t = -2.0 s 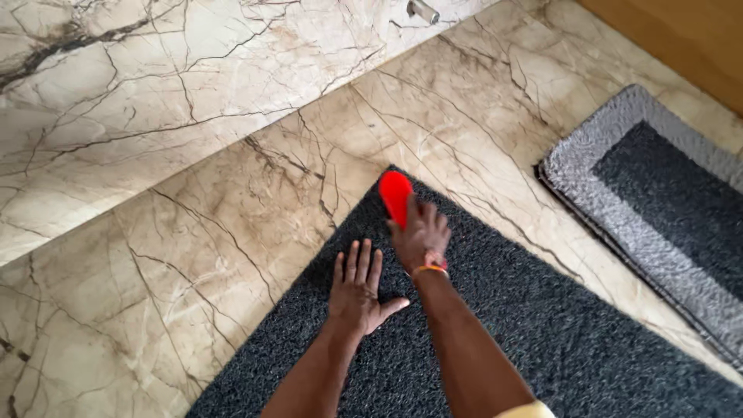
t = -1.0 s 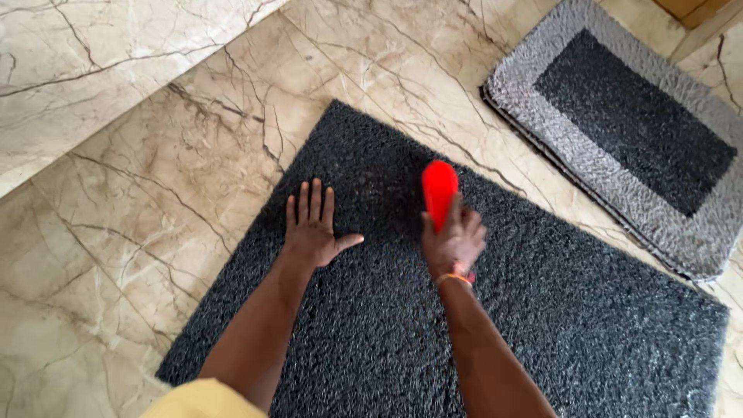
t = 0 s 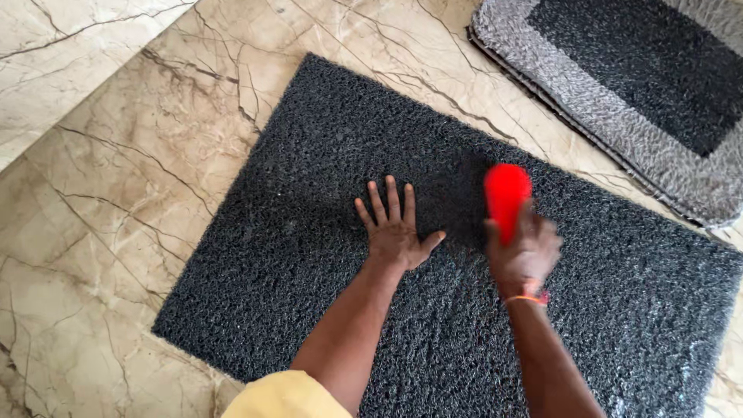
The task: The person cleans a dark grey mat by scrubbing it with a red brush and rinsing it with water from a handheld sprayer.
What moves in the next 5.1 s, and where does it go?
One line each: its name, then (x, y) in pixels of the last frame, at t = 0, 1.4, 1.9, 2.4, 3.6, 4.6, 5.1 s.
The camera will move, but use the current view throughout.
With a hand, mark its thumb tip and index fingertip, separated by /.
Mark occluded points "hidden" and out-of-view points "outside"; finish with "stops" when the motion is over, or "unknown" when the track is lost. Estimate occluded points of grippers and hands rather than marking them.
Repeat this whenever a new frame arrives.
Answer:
red scrub brush: (506, 203) (467, 255) (519, 279) (564, 294) (682, 348) outside outside
left hand: (445, 235)/(409, 186) (439, 241)/(402, 188) (433, 241)/(396, 190) (523, 308)/(508, 259) (536, 348)/(514, 255) (533, 352)/(515, 257) (524, 410)/(518, 347)
right hand: (489, 226)/(526, 201) (459, 272)/(491, 244) (499, 299)/(540, 276) (544, 308)/(593, 291) (639, 354)/(700, 354) outside outside

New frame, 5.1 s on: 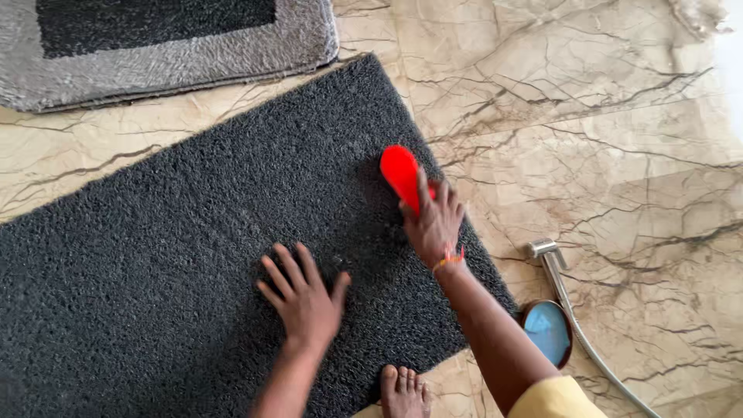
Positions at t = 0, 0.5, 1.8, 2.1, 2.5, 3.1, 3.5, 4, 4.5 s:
red scrub brush: (404, 180) (420, 214) (377, 286) (355, 286) (404, 358) (460, 364) stops
chrome handheld sprayer with hose: (550, 267) (550, 267) (550, 267) (550, 267) (550, 267) (550, 267) (534, 255) (541, 250) (545, 246)
left hand: (346, 275)/(298, 246) (388, 305)/(339, 274) (301, 407)/(267, 376) (298, 415)/(274, 381) outside/(272, 382) (362, 365)/(347, 339) (376, 369)/(361, 343) (501, 297)/(481, 265) (534, 239)/(522, 223)
right hand: (404, 204)/(424, 167) (419, 242)/(437, 206) (389, 324)/(381, 284) (367, 323)/(356, 289) (412, 382)/(393, 359) (541, 248)/(563, 223) (516, 253)/(533, 223) (522, 246)/(528, 218) (521, 241)/(534, 213)

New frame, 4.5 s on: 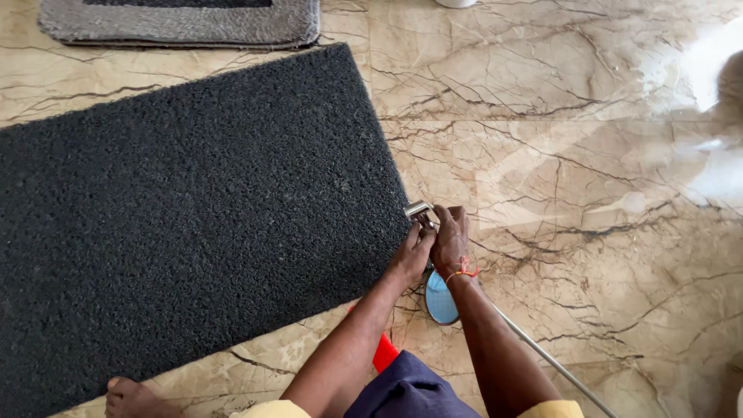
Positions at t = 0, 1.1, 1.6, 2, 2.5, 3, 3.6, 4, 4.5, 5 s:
chrome handheld sprayer with hose: (424, 218) (317, 318) (336, 371) (358, 363) (378, 327) (410, 292) (462, 287) (469, 305) (468, 257) (453, 334)
left hand: (435, 229)/(434, 220) (364, 249)/(377, 244) (387, 296)/(396, 277) (408, 291)/(422, 286) (420, 267)/(424, 265) (457, 262)/(454, 256) (521, 282)/(495, 247) (527, 278)/(500, 245) (514, 281)/(492, 246) (506, 295)/(489, 252)
right hand: (426, 230)/(437, 208) (351, 294)/(358, 267) (367, 260)/(376, 280) (390, 263)/(403, 273) (407, 253)/(413, 259) (429, 228)/(436, 222) (466, 192)/(475, 203) (478, 189)/(481, 215) (446, 200)/(476, 182) (438, 194)/(441, 219)

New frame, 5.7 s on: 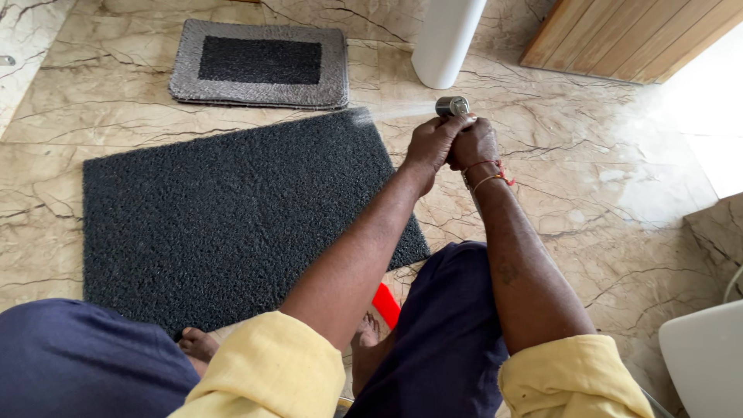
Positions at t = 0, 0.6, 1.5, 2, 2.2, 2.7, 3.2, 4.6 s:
chrome handheld sprayer with hose: (455, 117) (451, 129) (456, 137) (459, 139) (458, 144) (458, 153) (444, 156) (436, 240)
left hand: (468, 118)/(464, 129) (466, 126)/(464, 142) (468, 133)/(460, 153) (468, 135)/(464, 158) (469, 137)/(466, 161) (471, 145)/(470, 172) (459, 148)/(452, 175) (453, 246)/(456, 255)
right hand: (449, 120)/(450, 137) (449, 140)/(452, 155) (448, 151)/(458, 168) (449, 159)/(461, 174) (451, 167)/(463, 180) (452, 173)/(462, 188) (442, 177)/(455, 189) (431, 259)/(436, 259)

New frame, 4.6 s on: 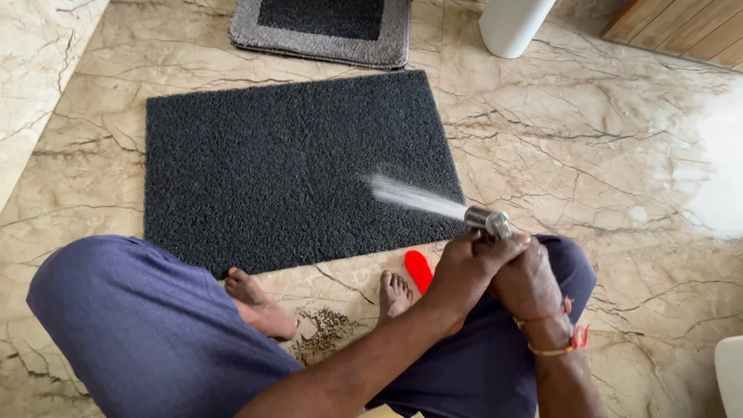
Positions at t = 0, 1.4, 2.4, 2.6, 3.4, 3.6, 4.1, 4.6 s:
chrome handheld sprayer with hose: (495, 231) (461, 274) (457, 200) (451, 186) (496, 139) (506, 136) (501, 161) (489, 177)
left hand: (520, 240)/(518, 249) (482, 287)/(475, 297) (481, 214)/(479, 221) (476, 197)/(476, 205) (521, 155)/(514, 167) (531, 150)/(523, 163) (529, 175)/(518, 192) (516, 190)/(512, 203)
right hand: (484, 249)/(487, 249) (455, 304)/(455, 303) (444, 219)/(448, 223) (437, 206)/(442, 208) (475, 159)/(481, 162) (485, 156)/(488, 168) (486, 183)/(483, 192) (473, 202)/(480, 212)

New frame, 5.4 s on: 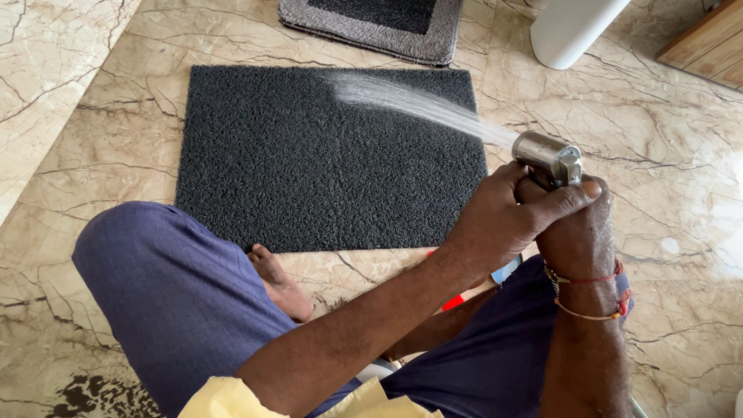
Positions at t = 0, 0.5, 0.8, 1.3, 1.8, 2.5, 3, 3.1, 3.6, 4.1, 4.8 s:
chrome handheld sprayer with hose: (556, 167) (546, 179) (540, 180) (501, 181) (469, 200) (466, 188) (489, 163) (496, 159) (537, 137) (575, 114) (496, 172)
left hand: (588, 197)/(563, 205) (579, 204)/(563, 205) (574, 207)/(549, 209) (539, 198)/(518, 202) (499, 209)/(486, 223) (493, 205)/(476, 195) (517, 178)/(496, 171) (525, 172)/(506, 166) (570, 155)/(542, 153) (604, 141)/(574, 149) (530, 185)/(512, 177)
right hand: (525, 192)/(520, 191) (515, 193)/(520, 190) (511, 199)/(504, 194) (484, 210)/(479, 209) (461, 229)/(456, 232) (458, 220)/(457, 221) (477, 200)/(469, 196) (482, 191)/(475, 189) (511, 168)/(504, 164) (575, 134)/(548, 125) (486, 203)/(477, 204)

